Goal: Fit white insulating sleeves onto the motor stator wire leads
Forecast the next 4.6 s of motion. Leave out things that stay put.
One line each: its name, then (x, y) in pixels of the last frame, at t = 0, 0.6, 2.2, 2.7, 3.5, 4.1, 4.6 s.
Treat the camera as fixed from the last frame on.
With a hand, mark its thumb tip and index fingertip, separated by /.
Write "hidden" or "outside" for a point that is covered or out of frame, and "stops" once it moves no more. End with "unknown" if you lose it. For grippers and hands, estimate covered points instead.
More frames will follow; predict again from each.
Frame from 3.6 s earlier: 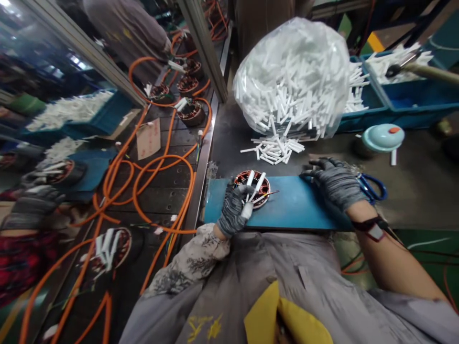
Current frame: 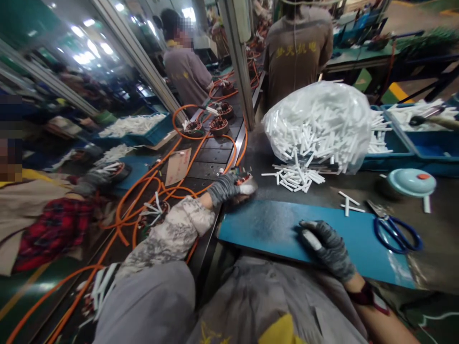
copper-wound motor stator: (242, 183) (270, 217) (286, 223) (283, 223) (282, 222) (285, 224) (286, 224)
right hand: (303, 232)/(300, 225) (265, 235)/(262, 224) (300, 224)/(285, 212) (285, 221)/(285, 226) (311, 223)/(307, 213) (301, 233)/(292, 223) (287, 226)/(284, 225)

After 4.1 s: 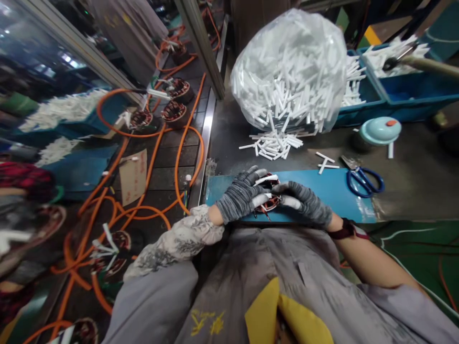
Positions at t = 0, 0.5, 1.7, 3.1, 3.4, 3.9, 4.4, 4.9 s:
copper-wound motor stator: (264, 194) (263, 193) (265, 192) (245, 184) stops
white insulating sleeve: (323, 165) (323, 165) (323, 165) (281, 190) (257, 191) (262, 193) (255, 182) (254, 182)
left hand: (266, 196)/(271, 190) (260, 191)/(263, 172) (258, 220)/(270, 183) (256, 204)/(252, 191) (254, 205)/(252, 189) (257, 205)/(260, 190) (258, 202)/(259, 191) (260, 204)/(262, 188)
right hand: (280, 199)/(272, 192) (267, 195)/(265, 195) (280, 209)/(278, 204) (278, 195)/(274, 187) (265, 190)/(258, 186) (268, 194)/(264, 188) (251, 190)/(260, 193) (256, 193)/(258, 195)

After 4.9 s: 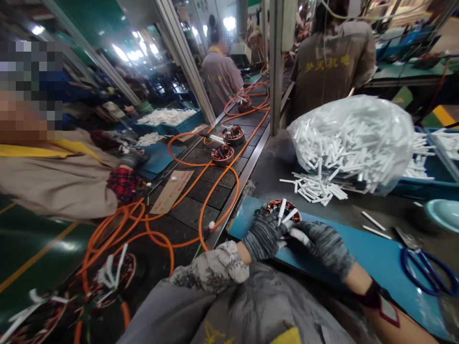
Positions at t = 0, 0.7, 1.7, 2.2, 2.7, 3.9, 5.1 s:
copper-wound motor stator: (282, 217) (194, 204) (177, 210) stops
copper-wound motor stator: (222, 154) (222, 154) (217, 159) (242, 179) (293, 220) (289, 229) (290, 230)
left hand: (289, 241)/(295, 225) (202, 208)/(190, 190) (229, 167)/(219, 158) unknown
right hand: (290, 228)/(289, 231) (333, 253)/(319, 243) (320, 257)/(312, 249) (321, 256)/(314, 250) (328, 238)/(321, 229) (287, 214)/(282, 218) (290, 242)/(283, 227)

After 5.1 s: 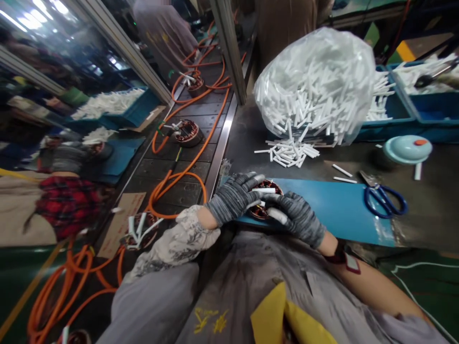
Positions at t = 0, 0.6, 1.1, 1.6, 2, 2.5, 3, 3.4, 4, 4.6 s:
copper-wound motor stator: (265, 200) (265, 201) (265, 199) (266, 197) (269, 198) (256, 187) stops
white insulating sleeve: (345, 180) (345, 180) (345, 180) (345, 180) (345, 180) (345, 180) (345, 180) (326, 188) (297, 200) (270, 199)
left hand: (258, 198)/(266, 191) (263, 214)/(273, 205) (263, 195)/(271, 184) (268, 200)/(265, 198) (276, 201)/(275, 176) (263, 202)/(261, 172) (268, 210)/(270, 186) (263, 203)/(266, 198) (262, 204)/(267, 200) (262, 203)/(265, 194)
right hand: (267, 210)/(260, 198) (265, 215)/(261, 208) (272, 201)/(265, 194) (269, 200)/(266, 196) (286, 208)/(284, 205) (263, 198)/(265, 188) (279, 197)/(278, 205) (330, 179)/(329, 177) (295, 204)/(293, 200) (275, 190)/(275, 211)

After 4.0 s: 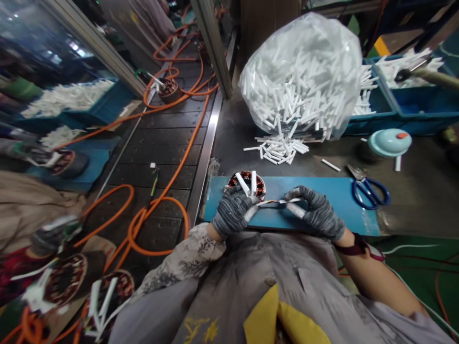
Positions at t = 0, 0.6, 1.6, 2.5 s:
copper-wound motor stator: (247, 191) (246, 191) (125, 227) (89, 244)
white insulating sleeve: (290, 201) (263, 202) hidden hidden
left hand: (254, 205)/(259, 200) (254, 204)/(257, 194) (156, 213)/(138, 202) (226, 155)/(220, 142)
right hand: (288, 203)/(286, 199) (267, 190)/(267, 212) (294, 203)/(288, 200) (285, 208)/(281, 203)

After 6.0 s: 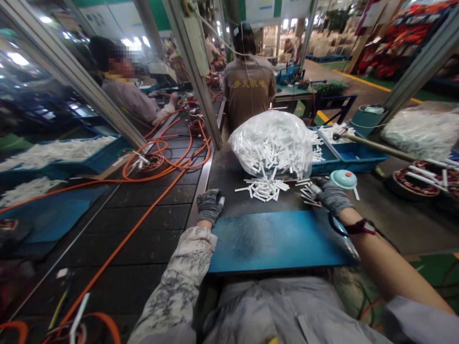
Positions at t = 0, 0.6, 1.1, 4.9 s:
left hand: (221, 198)/(220, 192) (222, 199)/(220, 192) (224, 194)/(222, 186) (159, 187)/(146, 181)

